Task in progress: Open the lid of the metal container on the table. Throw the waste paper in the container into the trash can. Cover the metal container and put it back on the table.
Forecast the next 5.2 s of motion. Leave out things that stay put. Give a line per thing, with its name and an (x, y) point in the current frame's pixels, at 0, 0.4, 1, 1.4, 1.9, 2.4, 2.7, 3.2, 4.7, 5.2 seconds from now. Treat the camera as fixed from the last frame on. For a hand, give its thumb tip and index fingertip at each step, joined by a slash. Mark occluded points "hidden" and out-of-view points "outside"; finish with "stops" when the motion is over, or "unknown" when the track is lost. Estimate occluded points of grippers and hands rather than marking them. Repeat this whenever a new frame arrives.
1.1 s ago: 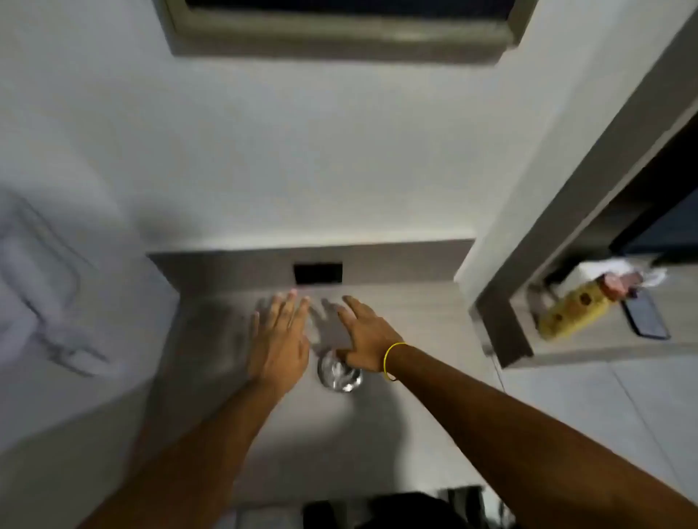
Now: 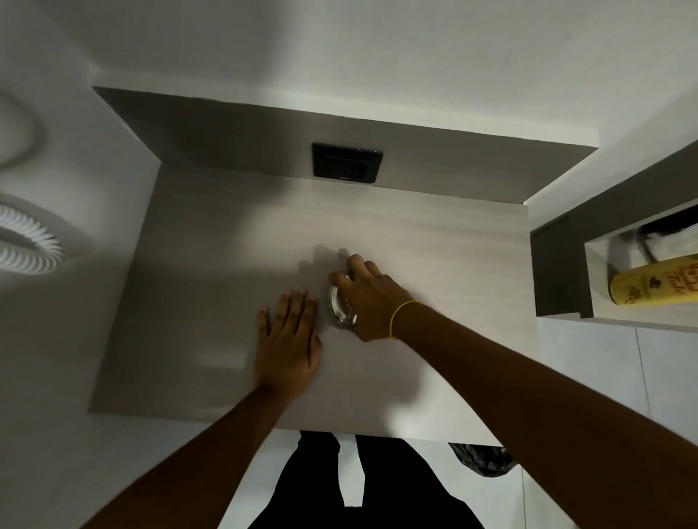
round metal lid with center hole: (349, 303) (347, 299) (420, 293) (425, 296) (425, 296) (425, 296) (425, 296) (425, 296) (425, 296) hidden
round metal container bowl: (353, 298) (353, 298) (353, 298) (351, 298) (489, 341) (590, 463) (528, 440) (508, 436) (583, 434) (466, 357)
left hand: (312, 333)/(308, 300) (311, 333)/(307, 301) (313, 333)/(308, 300) (316, 337)/(314, 305) (434, 427)/(463, 399) (487, 422)/(512, 406) (488, 420)/(518, 406) (485, 420)/(521, 408) (501, 438)/(520, 418) unknown
right hand: (361, 337)/(339, 283) (359, 332)/(332, 278) (414, 323)/(420, 265) (367, 295)/(362, 260) (514, 353)/(519, 333) (598, 474)/(637, 454) (536, 467)/(544, 420) (512, 444)/(519, 417) (614, 453)/(620, 450) unknown

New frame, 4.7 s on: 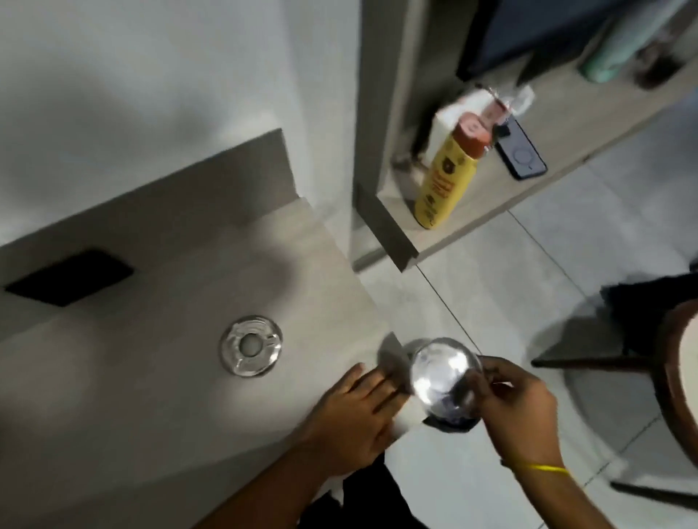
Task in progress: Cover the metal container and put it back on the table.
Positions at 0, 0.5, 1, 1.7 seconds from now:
round metal lid with center hole: (251, 346) hidden hidden (232, 349)
round metal container bowl: (446, 377) (316, 381) (194, 384) (194, 384)

